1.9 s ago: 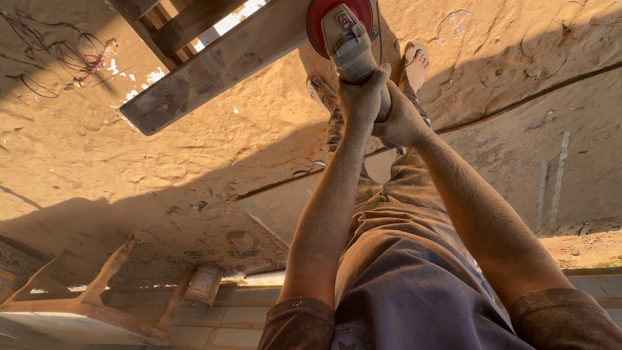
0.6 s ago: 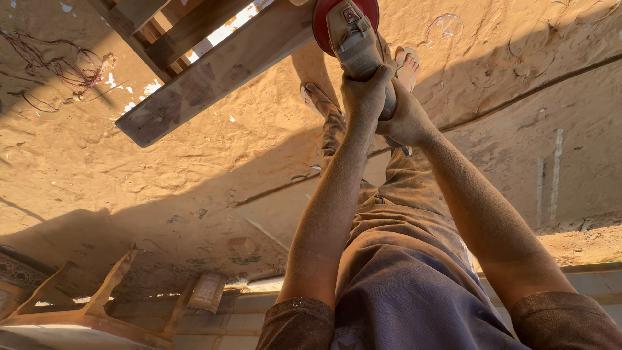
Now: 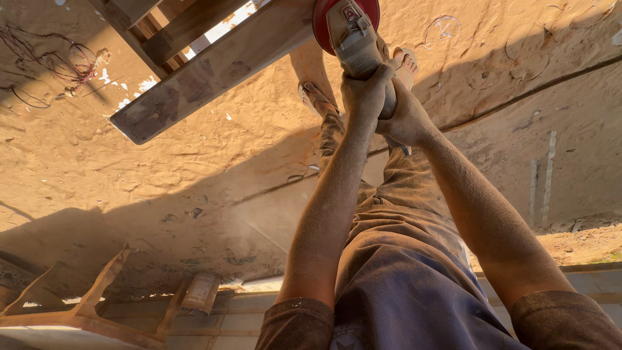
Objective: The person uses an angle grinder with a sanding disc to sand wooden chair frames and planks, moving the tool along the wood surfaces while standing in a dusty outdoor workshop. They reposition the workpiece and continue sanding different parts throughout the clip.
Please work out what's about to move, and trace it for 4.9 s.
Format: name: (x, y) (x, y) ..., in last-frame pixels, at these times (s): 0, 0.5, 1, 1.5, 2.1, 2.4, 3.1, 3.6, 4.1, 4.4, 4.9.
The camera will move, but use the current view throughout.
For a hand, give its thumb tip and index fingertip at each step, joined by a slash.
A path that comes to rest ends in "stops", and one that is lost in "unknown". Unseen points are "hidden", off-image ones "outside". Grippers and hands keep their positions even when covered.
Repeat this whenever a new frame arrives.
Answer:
angle grinder with red sanding disc: (358, 52) (359, 57) (286, 90) (338, 66) (235, 113) (279, 95) (199, 132) (255, 95) (187, 129) (235, 98) (205, 109)
left hand: (392, 65)/(370, 63) (387, 75)/(358, 74) (315, 95)/(298, 94) (365, 85)/(340, 80) (263, 114)/(252, 115) (304, 107)/(289, 103) (222, 131)/(217, 133) (274, 112)/(263, 108) (210, 131)/(207, 130) (254, 116)/(245, 112) (226, 122)/(221, 120)
right hand: (367, 128)/(377, 79) (358, 126)/(370, 82) (311, 150)/(316, 101) (333, 135)/(343, 95) (263, 163)/(266, 122) (292, 153)/(296, 117) (226, 179)/(226, 144) (265, 152)/(268, 121) (222, 178)/(217, 139) (244, 156)/(249, 131) (228, 165)/(231, 135)

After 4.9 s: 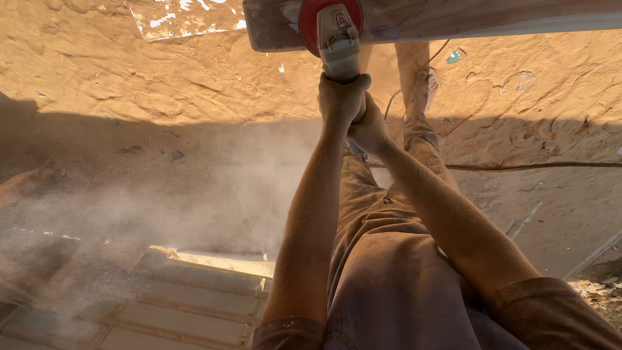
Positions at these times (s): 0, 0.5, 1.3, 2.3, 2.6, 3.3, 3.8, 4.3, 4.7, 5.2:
angle grinder with red sanding disc: (341, 56) (306, 72) (373, 64) (326, 64) (369, 76) (309, 76) (357, 78) (314, 77) (351, 79) (295, 73)
left hand: (365, 81)/(341, 76) (338, 86)/(316, 84) (390, 90)/(364, 80) (354, 84)/(329, 79) (387, 101)/(359, 90) (338, 88)/(322, 88) (380, 98)/(354, 92) (343, 86)/(327, 85) (377, 96)/(356, 90) (325, 80)/(313, 81)
right hand: (333, 126)/(346, 96) (313, 135)/(324, 104) (352, 123)/(364, 98) (326, 130)/(339, 100) (350, 133)/(360, 107) (315, 141)/(326, 105) (345, 138)/(356, 108) (323, 140)/(333, 104) (348, 139)/(356, 107) (312, 136)/(322, 100)

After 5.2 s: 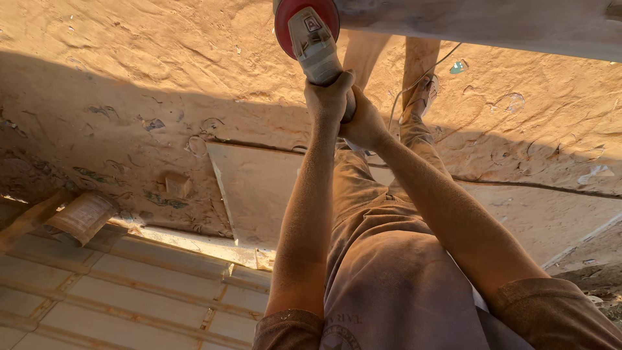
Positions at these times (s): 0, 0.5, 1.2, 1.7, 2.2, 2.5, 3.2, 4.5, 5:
angle grinder with red sanding disc: (320, 60) (386, 68) (339, 62) (405, 62) (326, 49) (388, 57) (331, 64) (312, 61) (410, 67)
left hand: (351, 73)/(335, 71) (408, 94)/(382, 87) (369, 76)/(347, 73) (415, 93)/(388, 81) (357, 66)/(335, 63) (410, 83)/(383, 75) (360, 82)/(340, 76) (337, 83)/(318, 74) (425, 97)/(398, 82)
right hand: (327, 128)/(341, 93) (367, 129)/(378, 103) (339, 131)/(352, 97) (373, 121)/(383, 100) (326, 120)/(341, 82) (365, 117)/(377, 91) (328, 132)/(345, 93) (302, 127)/(322, 94) (380, 119)/(395, 97)

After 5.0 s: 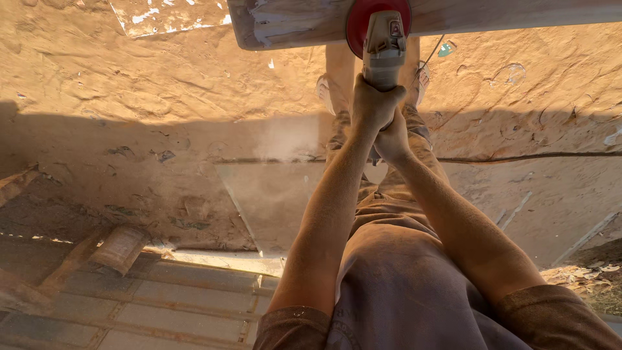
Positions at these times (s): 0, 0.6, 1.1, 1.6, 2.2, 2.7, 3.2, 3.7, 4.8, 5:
angle grinder with red sanding disc: (383, 63) (301, 61) (423, 56) (301, 42) (298, 57) (417, 55) (304, 71) (488, 76) (316, 69) (417, 54)
left hand: (403, 90)/(375, 79) (329, 77)/(307, 74) (432, 91)/(403, 72) (332, 64)/(307, 65) (331, 78)/(311, 78) (427, 90)/(397, 74) (345, 88)/(324, 84) (484, 109)/(458, 90) (343, 87)/(321, 82) (431, 86)/(406, 72)
right hand: (362, 119)/(373, 95) (300, 129)/(312, 84) (379, 112)/(388, 92) (302, 122)/(315, 83) (304, 130)/(315, 93) (374, 113)/(389, 90) (313, 138)/(325, 97) (432, 120)/(440, 105) (316, 135)/(336, 93) (387, 115)/(403, 92)

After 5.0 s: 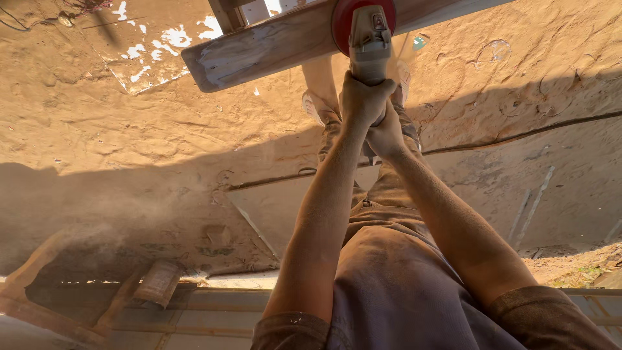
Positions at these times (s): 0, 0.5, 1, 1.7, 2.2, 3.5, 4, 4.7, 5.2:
angle grinder with red sanding disc: (369, 57) (315, 71) (223, 98) (389, 63) (300, 95) (419, 9) (269, 51) (297, 45) (210, 85)
left hand: (389, 84)/(366, 76) (338, 94)/(315, 84) (255, 106)/(244, 105) (397, 95)/(374, 82) (328, 109)/(313, 104) (433, 44)/(407, 40) (298, 77)/(280, 80) (318, 79)/(297, 78) (242, 98)/(232, 103)
right hand: (352, 121)/(366, 95) (307, 135)/(319, 108) (244, 159)/(252, 112) (352, 118)/(363, 98) (311, 156)/(324, 114) (380, 87)/(398, 61) (262, 130)/(274, 105) (270, 123)/(286, 102) (229, 155)/(243, 114)

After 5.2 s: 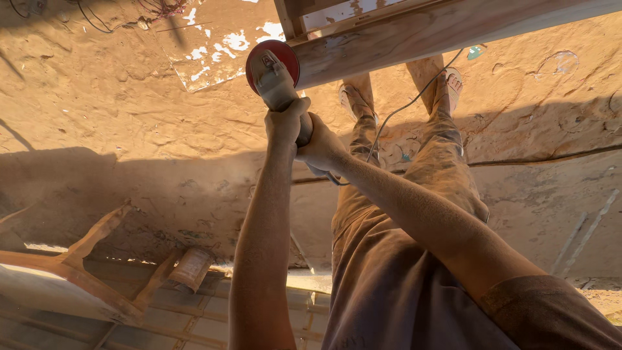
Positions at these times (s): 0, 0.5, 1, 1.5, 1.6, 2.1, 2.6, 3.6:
angle grinder with red sanding disc: (278, 89) (417, 80) (319, 106) (392, 103) (424, 98) (518, 84) (438, 91) (297, 113)
left hand: (306, 103)/(293, 106) (429, 108)/(402, 98) (345, 114)/(327, 111) (410, 119)/(388, 110) (431, 122)/(409, 111) (518, 108)/(502, 86) (442, 118)/(421, 99) (317, 122)/(318, 116)
right hand: (290, 156)/(304, 117) (387, 138)/(399, 115) (330, 161)/(336, 128) (374, 148)/(378, 128) (395, 146)/(400, 125) (451, 125)/(492, 95) (395, 138)/(414, 109) (321, 142)/(323, 112)

